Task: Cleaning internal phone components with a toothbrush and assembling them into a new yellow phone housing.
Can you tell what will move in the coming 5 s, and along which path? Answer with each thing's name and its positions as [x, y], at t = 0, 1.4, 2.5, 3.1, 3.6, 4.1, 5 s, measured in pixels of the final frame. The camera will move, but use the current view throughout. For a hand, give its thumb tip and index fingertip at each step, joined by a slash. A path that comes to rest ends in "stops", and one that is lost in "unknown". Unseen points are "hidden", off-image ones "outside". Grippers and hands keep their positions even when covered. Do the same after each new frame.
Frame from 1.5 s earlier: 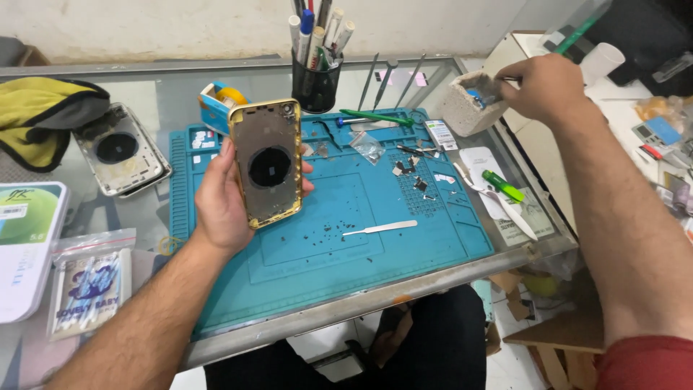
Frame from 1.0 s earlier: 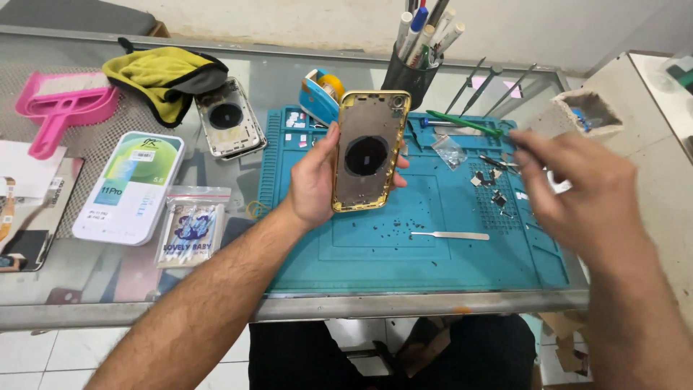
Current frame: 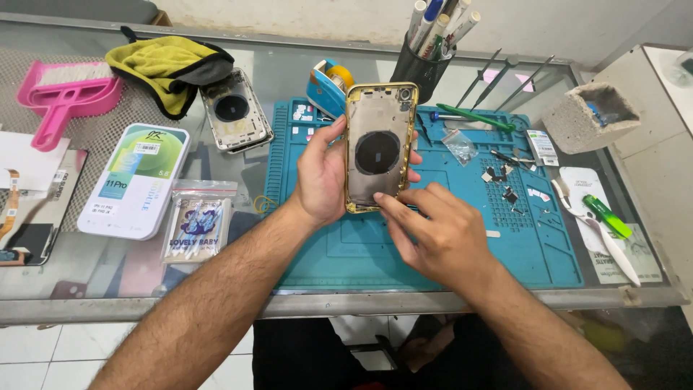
yellow phone housing: [379, 147] [370, 150] [369, 149] [367, 144] [361, 142] [365, 144] [393, 163]
white and pink toothbrush: [601, 233] [601, 233] [601, 233] [601, 233] [601, 201] [450, 242] [471, 227]
thin black spudger stick: [379, 206] [637, 131] [630, 136] [601, 188] [607, 192] [615, 195] [615, 195]
left hand: [343, 118]/[411, 133] [343, 119]/[397, 128] [339, 113]/[397, 126] [335, 110]/[395, 115] [333, 118]/[390, 112] [333, 121]/[400, 115] [362, 117]/[405, 148]
right hand: [386, 207]/[377, 196] [656, 145]/[642, 127] [646, 144]/[629, 141] [585, 213]/[581, 206] [598, 212]/[595, 198] [450, 250]/[442, 228] [435, 201]/[444, 194]

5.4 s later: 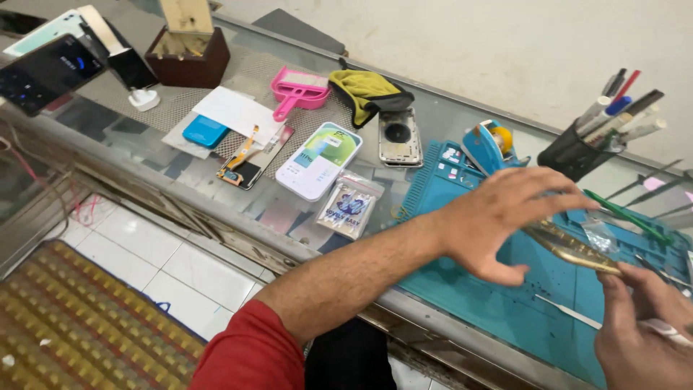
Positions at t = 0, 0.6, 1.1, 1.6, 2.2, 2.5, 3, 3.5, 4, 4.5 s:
yellow phone housing: [565, 245] [541, 258] [541, 254] [536, 255] [536, 250] [532, 253] [534, 258] stops
white and pink toothbrush: [665, 331] [629, 328] [642, 326] [617, 303] [596, 310] [609, 309] [612, 310] [619, 315] [624, 328] [639, 329]
left hand: [528, 268]/[583, 209] [527, 273]/[567, 251] [560, 273]/[573, 249] [553, 274]/[573, 255] [547, 269]/[573, 247] [532, 262]/[569, 250] [534, 264]/[571, 254] [532, 267]/[566, 253] stops
right hand: [612, 267]/[619, 266] [583, 269]/[599, 256] [597, 318]/[569, 320] [583, 305]/[547, 330] [574, 312]/[537, 327] [593, 313]/[553, 327] [592, 316]/[557, 335] [595, 322]/[552, 330] [580, 325]/[543, 326] [590, 327]/[545, 327]

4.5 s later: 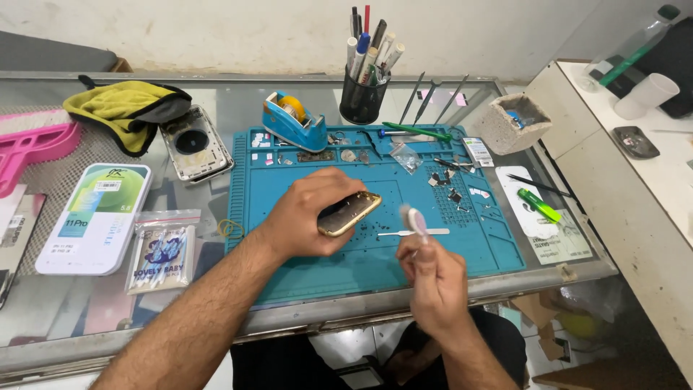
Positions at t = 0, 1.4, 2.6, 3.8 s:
yellow phone housing: [348, 213] [348, 215] [349, 216] [329, 190]
white and pink toothbrush: [424, 241] [418, 242] [405, 229] [436, 208]
left hand: [354, 219]/[369, 196] [359, 219]/[370, 198] [361, 221]/[370, 196] [327, 199]/[359, 170]
right hand: [410, 247]/[388, 262] [409, 245]/[390, 266] [400, 242]/[381, 259] [414, 217]/[394, 228]

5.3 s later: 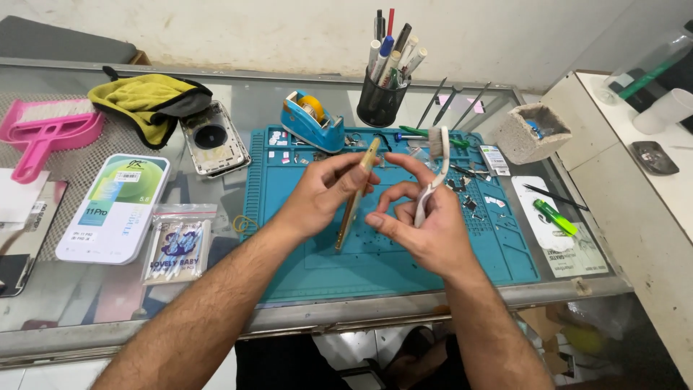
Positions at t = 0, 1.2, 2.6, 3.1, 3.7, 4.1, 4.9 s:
yellow phone housing: [358, 193] [399, 201] [415, 197] [399, 209] [362, 157] [362, 176] [375, 200]
white and pink toothbrush: [430, 188] [494, 207] [522, 220] [499, 213] [540, 227] [565, 236] [565, 236]
flat silver scraper tool: [425, 237] [425, 237] [425, 237] [425, 237] [425, 237] [425, 237] [433, 221]
left hand: [370, 171]/[380, 160] [340, 167]/[373, 156] [357, 185]/[377, 146] [373, 199]/[381, 165] [340, 162]/[334, 134] [338, 180]/[340, 149] [353, 203]/[365, 179]
right hand: [370, 215]/[386, 160] [453, 201]/[446, 181] [481, 198]/[471, 180] [473, 197]/[468, 179] [554, 237]/[546, 226] [493, 237]/[486, 223] [448, 231]/[432, 224]

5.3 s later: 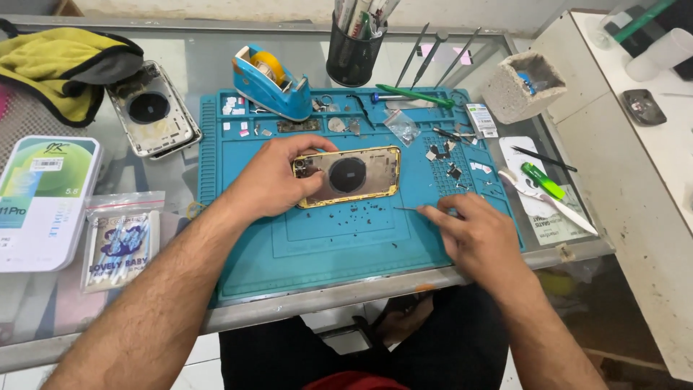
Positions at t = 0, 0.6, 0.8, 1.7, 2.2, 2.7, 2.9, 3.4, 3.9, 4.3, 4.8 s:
flat silver scraper tool: [427, 210] [438, 219] [436, 205] [396, 197] [396, 194] [394, 194] [389, 195] stops
right hand: [440, 217]/[425, 214] [450, 221]/[437, 217] [445, 209]/[436, 202] [415, 203]/[396, 200] [417, 200]/[397, 198] [417, 200]/[396, 198] [416, 200]/[393, 197] [414, 202]/[393, 199] [411, 203]/[389, 199] stops

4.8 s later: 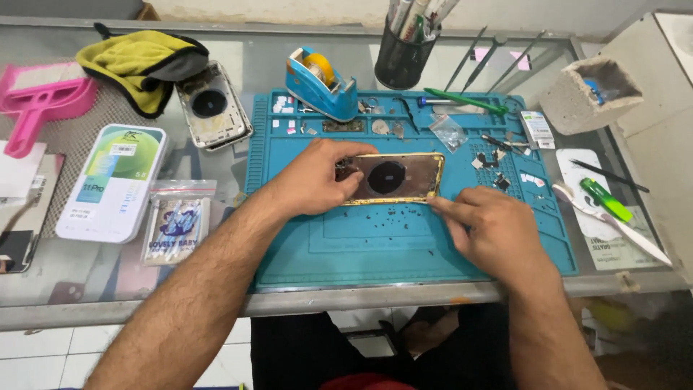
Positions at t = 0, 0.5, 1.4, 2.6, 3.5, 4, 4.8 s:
flat silver scraper tool: [428, 202] [420, 200] [425, 198] [412, 198] [446, 193] [438, 199] [438, 199]
right hand: [447, 209]/[432, 204] [447, 211]/[426, 206] [444, 208]/[426, 204] [436, 206]/[416, 202] [459, 202]/[449, 196] [457, 208]/[444, 205] [461, 205]/[442, 202]

